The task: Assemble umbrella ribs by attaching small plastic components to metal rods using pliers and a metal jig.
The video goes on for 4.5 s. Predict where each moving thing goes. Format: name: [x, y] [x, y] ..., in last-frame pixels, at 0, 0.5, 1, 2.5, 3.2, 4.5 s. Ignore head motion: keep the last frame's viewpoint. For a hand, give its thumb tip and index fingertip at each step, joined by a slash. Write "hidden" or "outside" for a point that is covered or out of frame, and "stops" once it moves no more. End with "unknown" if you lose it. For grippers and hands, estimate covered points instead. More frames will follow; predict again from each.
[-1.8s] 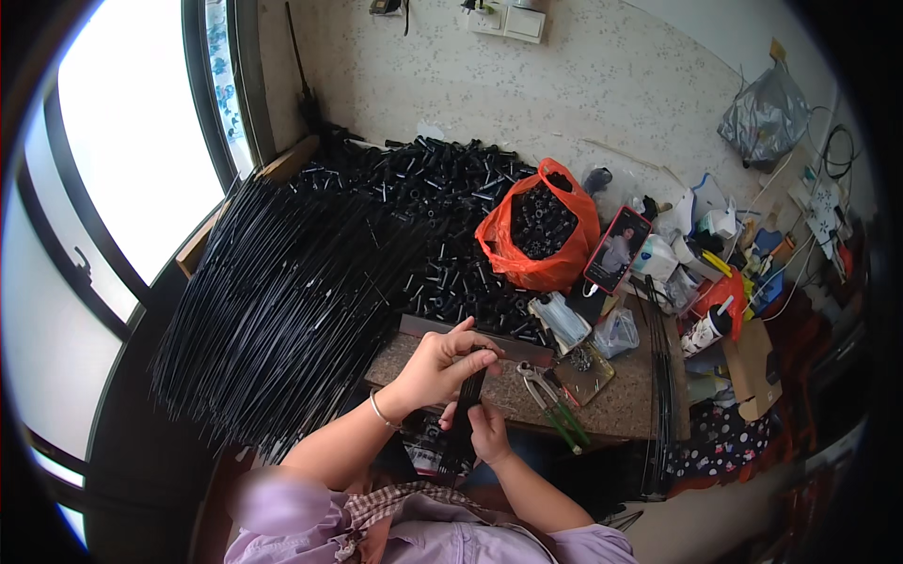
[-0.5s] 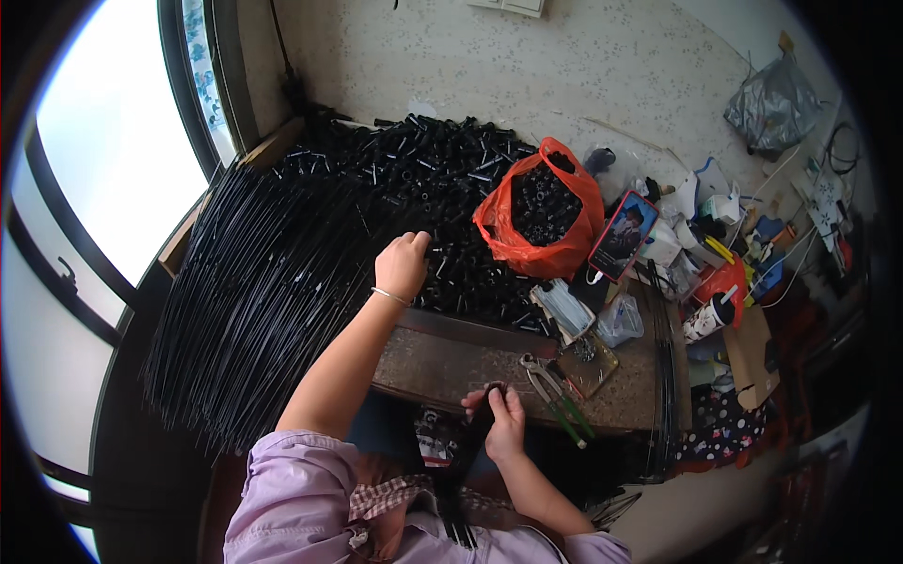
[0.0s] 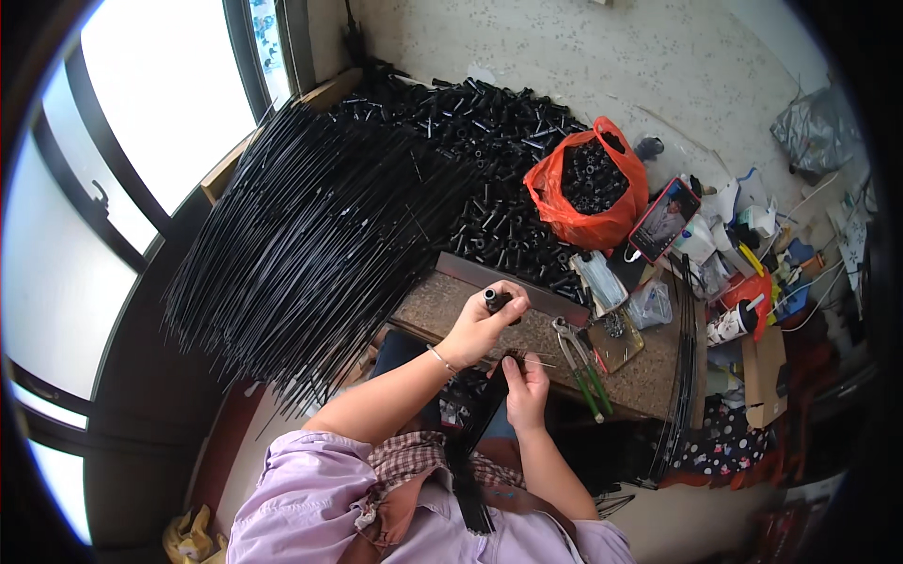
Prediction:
black plastic runner tube: [498, 302] [445, 334] [443, 328] [446, 336] [495, 321] [474, 335]
left hand: [517, 298]/[516, 303] [475, 351]/[484, 339] [470, 348]/[474, 337] [467, 362]/[469, 350] [500, 328]/[507, 313] [480, 347]/[483, 341]
right hand: [509, 359]/[505, 358] [504, 357]/[509, 351] [494, 357]/[501, 352] [486, 363]/[467, 361] [491, 364]/[486, 366] [476, 373]/[472, 373]

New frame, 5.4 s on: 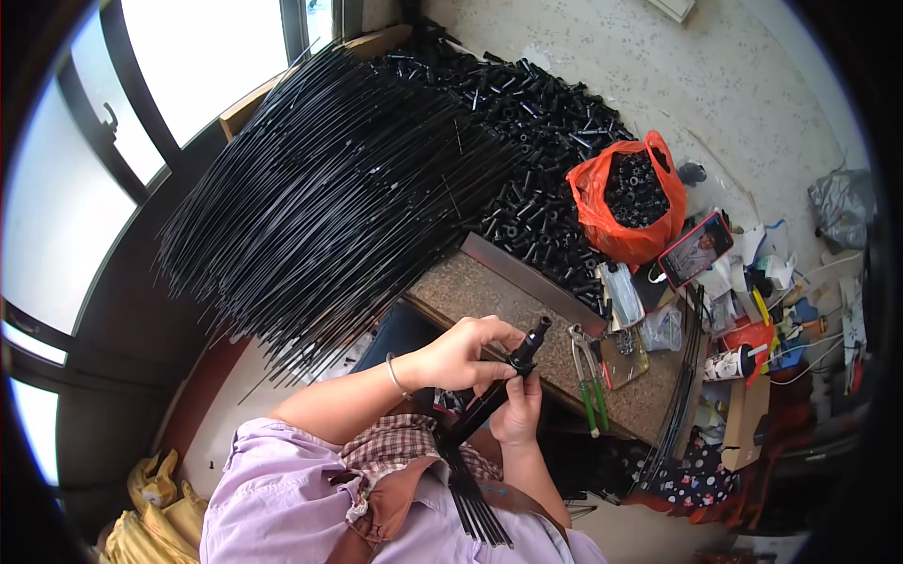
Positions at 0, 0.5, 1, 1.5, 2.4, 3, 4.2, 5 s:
bundle of black umbrella ribs: [463, 430] [465, 435] [470, 435] [466, 439] [476, 384] [482, 361] [558, 333] [530, 312]
green-handled pliers: [587, 376] [587, 376] [587, 376] [587, 376] [587, 376] [587, 376] [561, 374] [530, 416]
black plastic runner tube: [531, 345] [537, 354] [529, 356] [532, 395] [504, 372] [505, 330] [594, 314] [548, 310]
left hand: [508, 371]/[527, 348] [517, 385]/[518, 362] [517, 387]/[513, 361] [505, 402]/[508, 396] [493, 403]/[504, 377] [497, 375]/[506, 353] [566, 394]/[602, 290] [549, 419]/[579, 300]
right hand: [515, 379]/[508, 369] [520, 385]/[513, 371] [518, 388]/[510, 378] [514, 415]/[498, 390] [487, 399]/[497, 384] [492, 368]/[513, 361] [554, 418]/[558, 402] [554, 468]/[525, 460]

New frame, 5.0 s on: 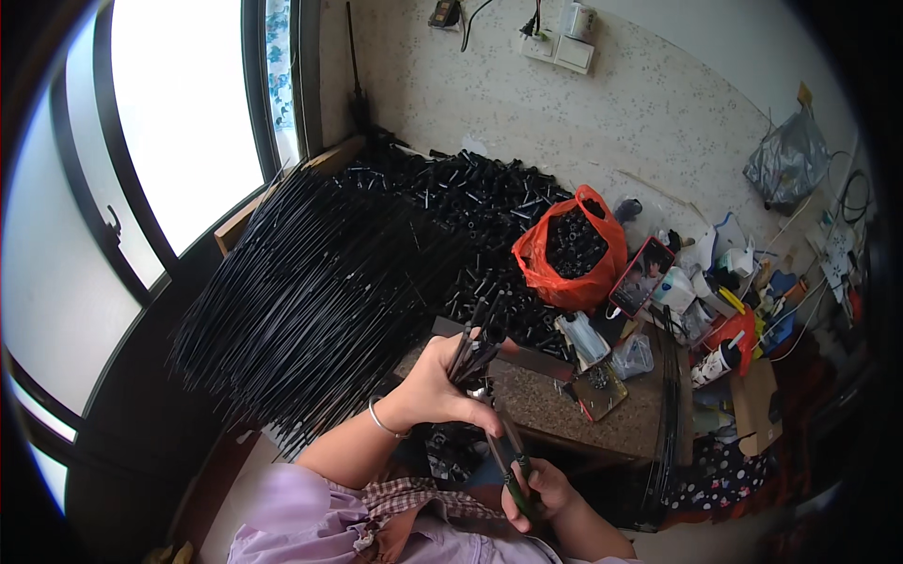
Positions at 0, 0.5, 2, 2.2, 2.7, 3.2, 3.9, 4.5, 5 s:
bundle of black umbrella ribs: [468, 361] [480, 357] [454, 345] [448, 352] [427, 356] [443, 355] [429, 346] [457, 362] [461, 352]
green-handled pliers: [505, 451] [509, 453] [503, 429] [504, 429] [525, 404] [545, 399] [511, 415] [508, 442] [501, 437]
black plastic runner tube: [481, 357] [497, 358] [472, 328] [465, 340] [437, 335] [456, 346] [449, 338] [474, 352] [477, 345]
left hand: [499, 435]/[508, 346] [502, 436]/[507, 373] [512, 404]/[498, 371] [508, 402]/[494, 366] [469, 378]/[460, 350] [462, 383]/[464, 368] [476, 363]/[479, 347] [500, 430]/[493, 362] [504, 418]/[493, 366]
right hand: [532, 485]/[507, 486] [508, 504]/[495, 491] [478, 464]/[485, 457] [489, 455]/[498, 447] [533, 471]/[538, 436] [579, 435]/[577, 426] [519, 448]/[535, 413] [522, 465]/[525, 448] [500, 473]/[498, 457]

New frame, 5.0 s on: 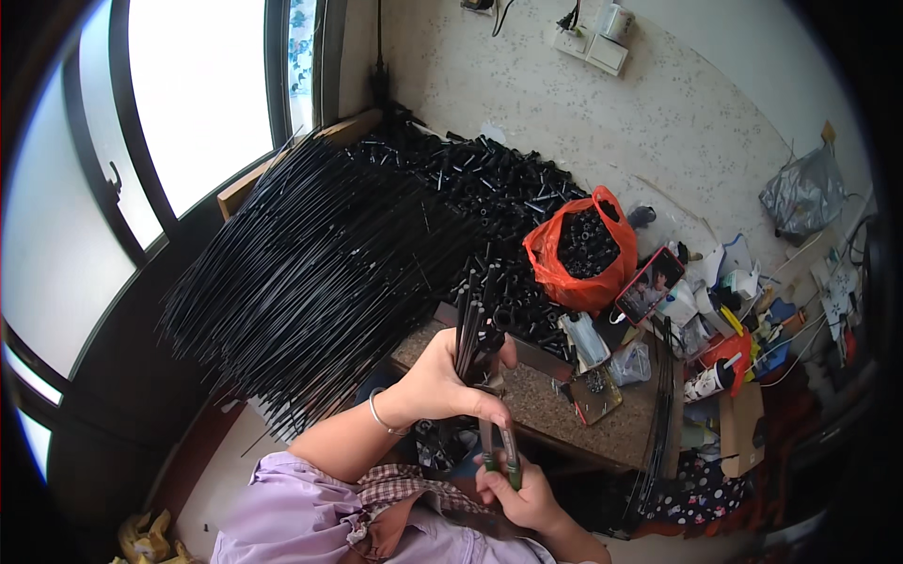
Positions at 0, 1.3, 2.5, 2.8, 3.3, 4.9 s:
bundle of black umbrella ribs: [473, 345] [471, 361] [518, 414] [560, 408] [536, 407] [513, 399]
green-handled pliers: [498, 434] [565, 381] [553, 447] [591, 412] [611, 437] [618, 413]
black plastic runner tube: [490, 340] [480, 361] [535, 412] [543, 411] [554, 410] [532, 393]
left hand: [511, 418]/[504, 363] [513, 404]/[508, 357] [534, 471]/[544, 418] [570, 457]/[585, 399] [551, 460]/[570, 391] [535, 460]/[534, 355]
right hand: [494, 471]/[494, 454] [587, 396]/[592, 384] [551, 419]/[564, 410] [584, 401]/[599, 387] [569, 400]/[584, 397] [520, 415]/[551, 405]

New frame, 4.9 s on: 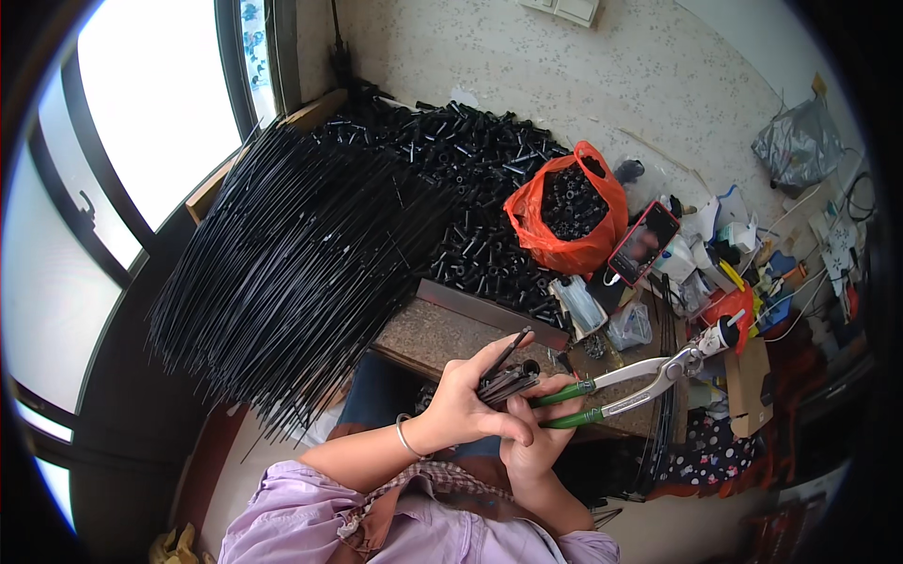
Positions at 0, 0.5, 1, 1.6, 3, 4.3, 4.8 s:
bundle of black umbrella ribs: [504, 381] [500, 378] [501, 374] [499, 371] [434, 342] [421, 361] [490, 396]
green-handled pliers: [621, 391] [618, 405] [610, 414] [614, 402] [493, 428] [545, 382] [551, 368]
black plastic runner tube: [523, 374] [520, 367] [523, 364] [521, 360] [448, 330] [437, 361] hidden
left hand: [530, 449]/[523, 330] [532, 441]/[523, 330] [535, 432]/[525, 339] [536, 429]/[525, 335] [487, 388]/[473, 358] [462, 388]/[439, 374] [338, 326]/[367, 340]
right hand: [512, 398]/[547, 384] [508, 399]/[547, 390] [502, 401]/[536, 391] [505, 401]/[542, 389] [508, 465]/[477, 440] [544, 402]/[566, 393] [671, 450]/[678, 369]

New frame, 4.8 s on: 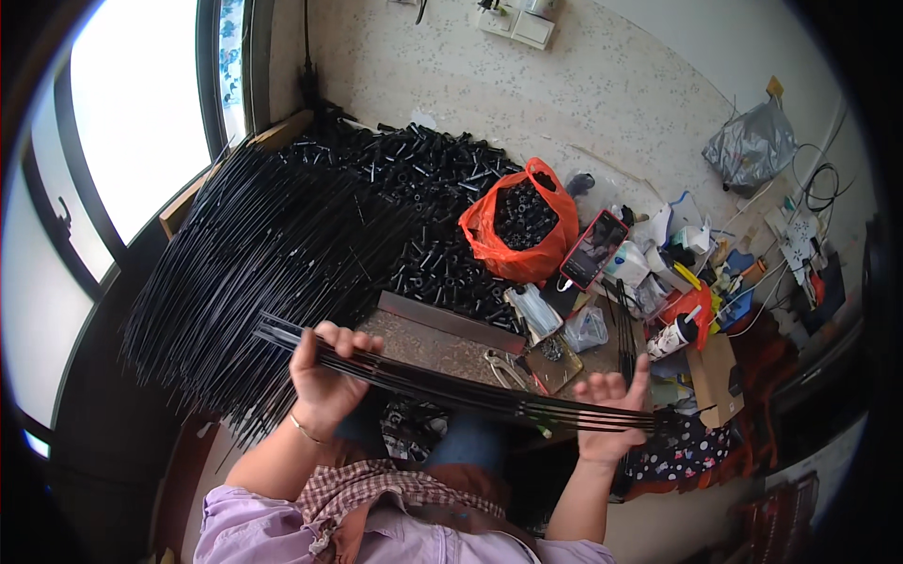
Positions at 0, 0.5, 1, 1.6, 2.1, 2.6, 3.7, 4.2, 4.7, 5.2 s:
bundle of black umbrella ribs: [451, 391] [466, 422] [482, 395] [502, 356] [507, 366] [470, 375] [455, 400] [462, 388] [468, 396] [467, 413]
small black plastic notched cap: hidden hidden hidden hidden hidden [496, 336] [487, 374] [487, 363] [497, 368] [513, 368]
left hand: [305, 331]/[332, 344] [433, 430]/[424, 431] [507, 386]/[496, 378] [508, 341]/[516, 327] [464, 277]/[465, 275] [482, 326]/[494, 319] [473, 360]/[477, 361] [475, 357]/[490, 349] [481, 368]/[488, 351] [497, 376]/[495, 366]
right hand: [635, 433]/[634, 359] [542, 404]/[532, 394] [516, 386]/[519, 380] [533, 355]/[533, 345] [539, 343]/[532, 339] [510, 375]/[505, 364] [499, 386]/[503, 374] [496, 379]/[500, 367] [509, 379]/[497, 358] [521, 381]/[521, 362]

